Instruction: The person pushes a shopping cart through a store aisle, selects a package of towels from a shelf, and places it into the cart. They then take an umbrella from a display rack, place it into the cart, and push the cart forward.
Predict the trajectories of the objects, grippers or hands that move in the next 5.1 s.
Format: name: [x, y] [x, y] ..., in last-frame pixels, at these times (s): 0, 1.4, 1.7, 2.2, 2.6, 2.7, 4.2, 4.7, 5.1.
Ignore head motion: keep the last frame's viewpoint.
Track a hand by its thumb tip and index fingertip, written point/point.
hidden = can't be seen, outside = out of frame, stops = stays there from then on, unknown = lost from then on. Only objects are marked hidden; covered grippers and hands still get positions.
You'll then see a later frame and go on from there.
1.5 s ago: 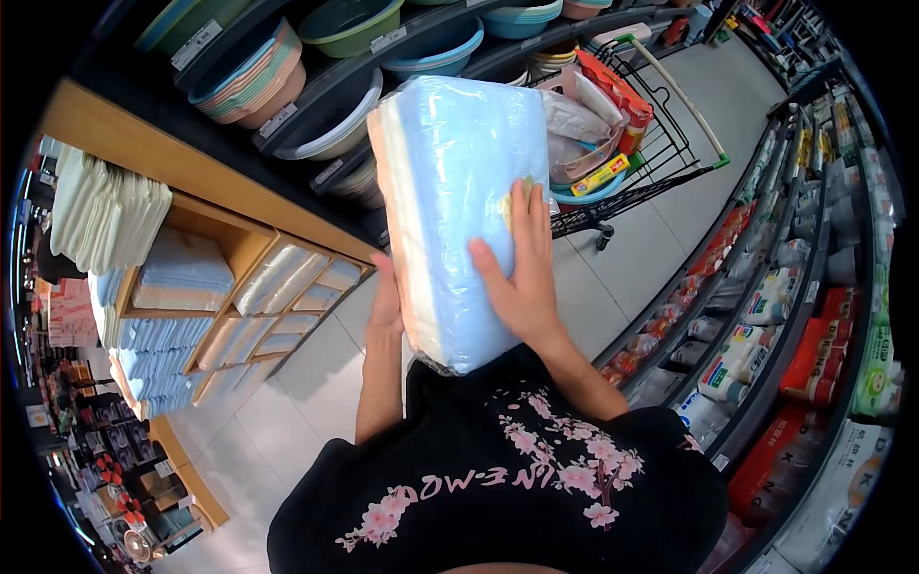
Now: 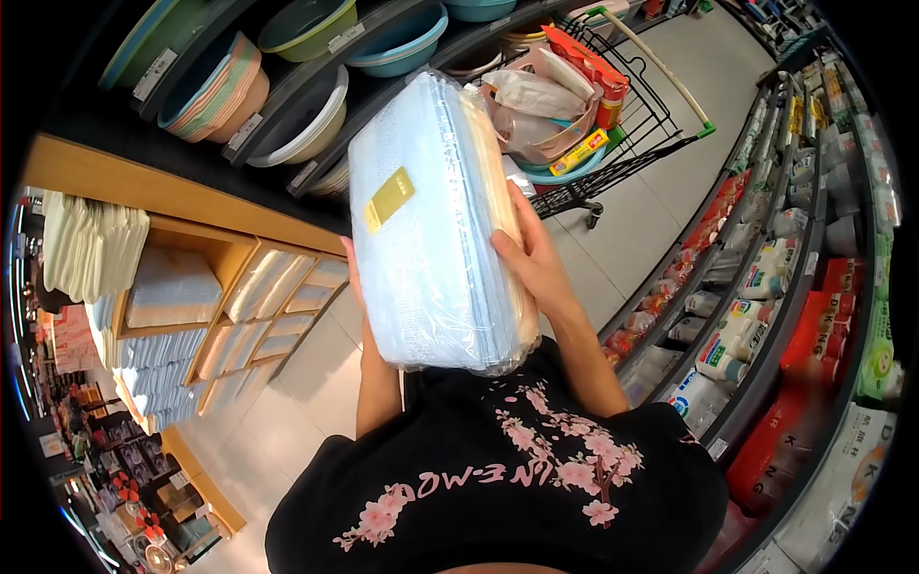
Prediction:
plastic-wrapped package of pastel towels: [438, 227] [485, 186] [506, 172] [589, 156] [590, 149] [592, 151] [593, 143] [612, 131] [620, 122]
left hand: [345, 242]/[394, 216] [428, 171]/[427, 173] [475, 134]/[479, 146] [595, 117]/[587, 135] [587, 114]/[574, 130] [587, 117]/[567, 134] [591, 110]/[580, 119] [606, 102]/[593, 101] [609, 130]/[611, 106]
right hand: [492, 235]/[510, 188] [557, 191]/[528, 186] [571, 194]/[555, 190] [631, 187]/[620, 179] [625, 168]/[625, 183] [623, 168]/[625, 184] [615, 150]/[615, 162] [627, 135]/[634, 145] [628, 127]/[661, 135]

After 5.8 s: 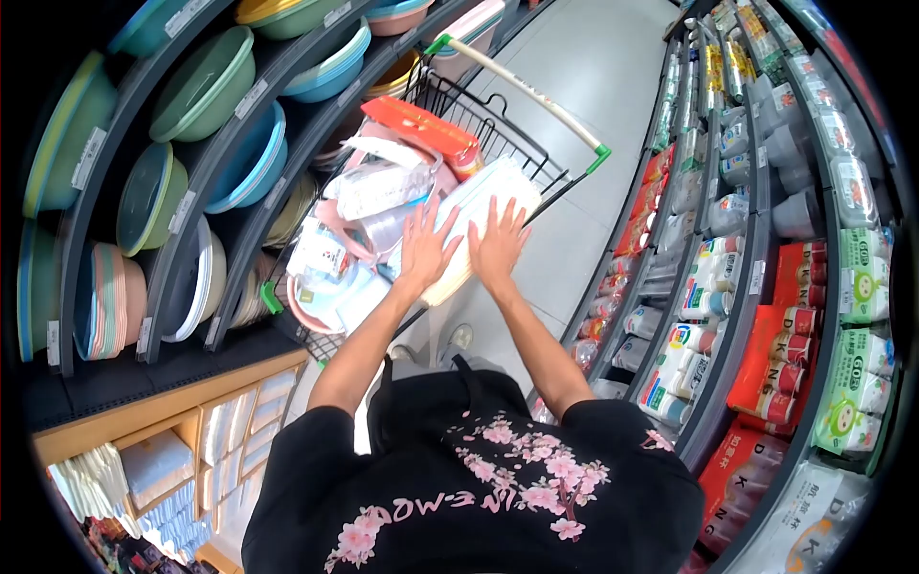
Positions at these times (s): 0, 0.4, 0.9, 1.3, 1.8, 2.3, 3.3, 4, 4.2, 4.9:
plastic-wrapped package of pastel towels: [471, 224] [468, 221] [473, 223] [469, 229] [447, 249] stops
left hand: [463, 239]/[459, 207] [463, 245]/[462, 215] [457, 262]/[458, 230] [457, 268]/[458, 239] [530, 233]/[513, 214] [634, 217]/[602, 180] [600, 153]/[585, 149] [584, 125]/[573, 132] [596, 120]/[584, 129] [601, 121]/[569, 123]
right hand: [475, 224]/[499, 198] [470, 228]/[489, 201] [468, 237]/[487, 210] [470, 245]/[489, 217] [543, 242]/[545, 209] [631, 220]/[605, 179] [581, 143]/[582, 139] [604, 147]/[585, 142] [600, 128]/[582, 123] [563, 110]/[548, 96]

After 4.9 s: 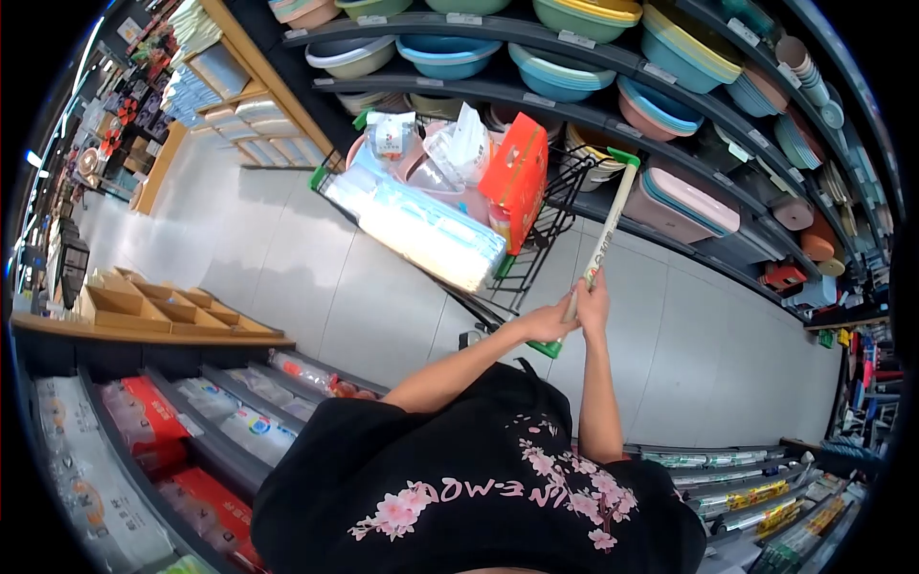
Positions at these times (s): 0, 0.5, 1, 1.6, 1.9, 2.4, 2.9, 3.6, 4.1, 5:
black wire shopping cart with green trim: [459, 201] [467, 198] [481, 199] [491, 203] [510, 215] [538, 224] [547, 231] [567, 232] [603, 242] [649, 263]
left hand: [581, 322]/[572, 293] [575, 342]/[563, 337] [620, 333]/[613, 298] [629, 300]/[619, 295] [664, 308]/[652, 299] [692, 312]/[681, 311] [706, 334]/[691, 330] [710, 371]/[700, 360] [728, 393]/[717, 379] [749, 410]/[741, 399]
right hand: [583, 280]/[600, 266] [593, 280]/[608, 272] [612, 298]/[632, 277] [668, 324]/[670, 300] [681, 310]/[687, 283] [698, 304]/[698, 287] [708, 312]/[710, 295] [719, 321]/[721, 304] [749, 322]/[744, 308] [767, 354]/[779, 336]

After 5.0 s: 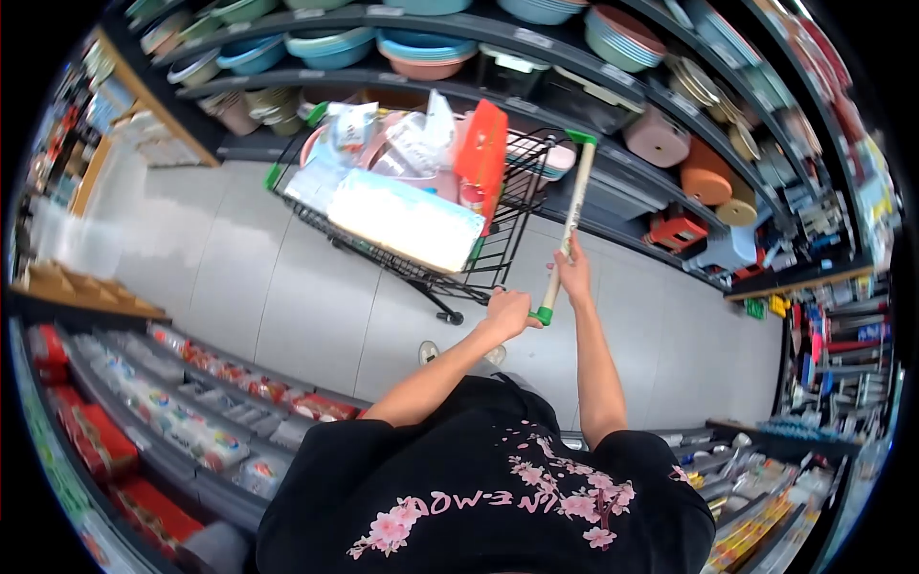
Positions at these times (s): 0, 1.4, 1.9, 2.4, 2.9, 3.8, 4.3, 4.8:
black wire shopping cart with green trim: [424, 194] [576, 205] [584, 197] [633, 211] [668, 231] [714, 266] [731, 289] [736, 312]
left hand: [543, 330]/[525, 315] [624, 277]/[616, 286] [639, 271]/[629, 280] [662, 274]/[654, 284] [692, 289]/[685, 296] [725, 325]/[719, 329] [736, 349]/[732, 351] [734, 385]/[731, 388]
right hand: [561, 252]/[580, 229] [634, 271]/[630, 266] [642, 267]/[641, 263] [667, 270]/[663, 265] [692, 285]/[689, 280] [729, 309]/[728, 303] [744, 328]/[742, 325] [750, 365]/[747, 359]

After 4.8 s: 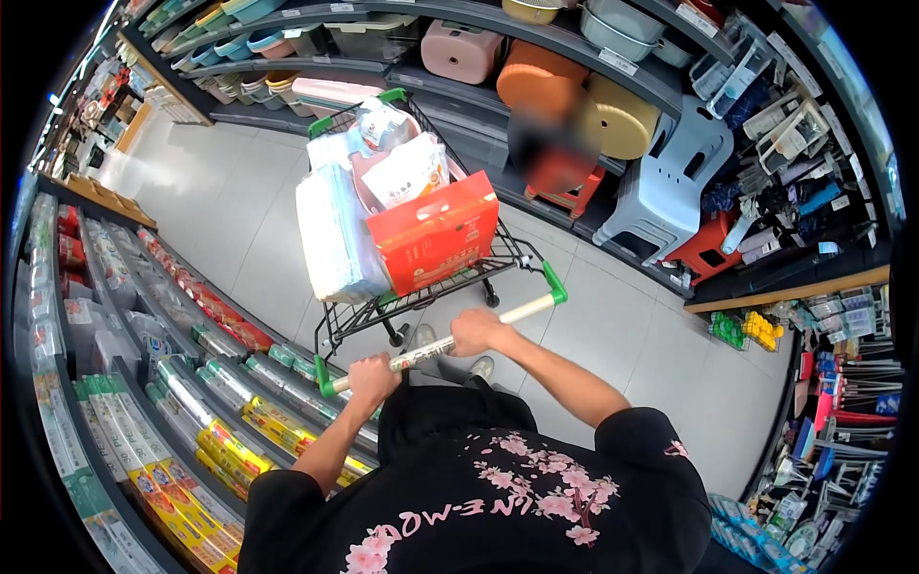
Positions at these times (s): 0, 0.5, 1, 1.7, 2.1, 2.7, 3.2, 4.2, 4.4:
black wire shopping cart with green trim: [405, 230] [415, 226] [427, 233] [451, 236] [483, 232] [563, 267] [600, 318] [621, 400] [628, 397]
left hand: [398, 365]/[389, 366] [373, 372]/[365, 367] [349, 358]/[348, 353] [332, 319]/[333, 315] [348, 276]/[350, 272] [430, 261]/[434, 259] [482, 280]/[485, 277] [519, 338]/[524, 334] [523, 342]/[529, 338]
right hand: [459, 352]/[468, 341] [440, 372]/[447, 368] [416, 381]/[428, 382] [379, 367]/[391, 371] [382, 339]/[391, 346] [441, 330]/[448, 340] [479, 353]/[483, 357] [500, 411]/[504, 415] [503, 413]/[508, 419]

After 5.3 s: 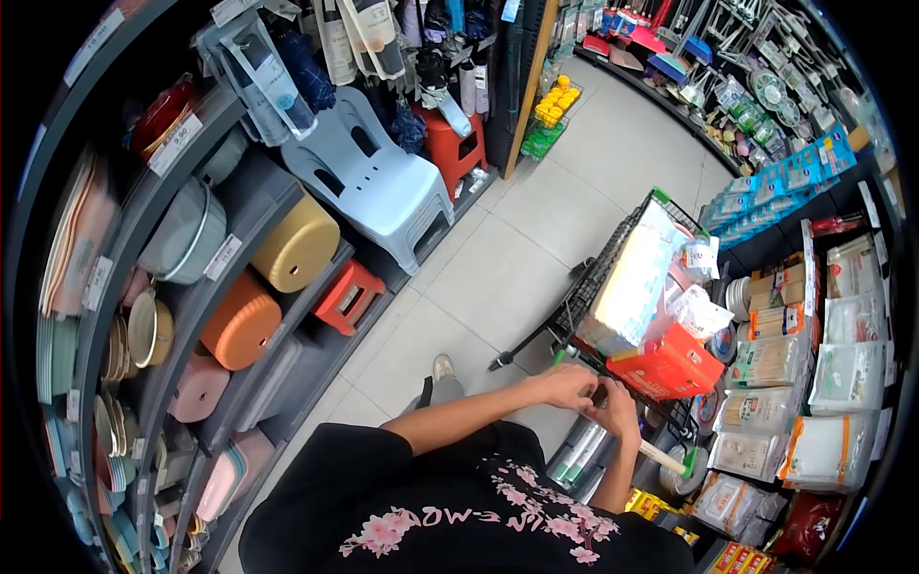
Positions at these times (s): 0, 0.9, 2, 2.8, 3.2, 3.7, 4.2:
long black umbrella in plastic sleeve: [507, 79] [507, 79] [507, 79] [507, 79] [494, 36] [475, 35] [476, 24]
left hand: [589, 405]/[589, 391] [414, 231]/[404, 177] [559, 79]/[537, 62] [541, 27]/[532, 25] [530, 48]/[506, 42] [522, 40]/[510, 42] [531, 36]/[519, 33]
right hand: [592, 407]/[603, 380] [409, 224]/[417, 171] [555, 78]/[546, 60] [541, 31]/[536, 25] [533, 27]/[534, 16] [527, 25]/[527, 12] [532, 15]/[526, 6]

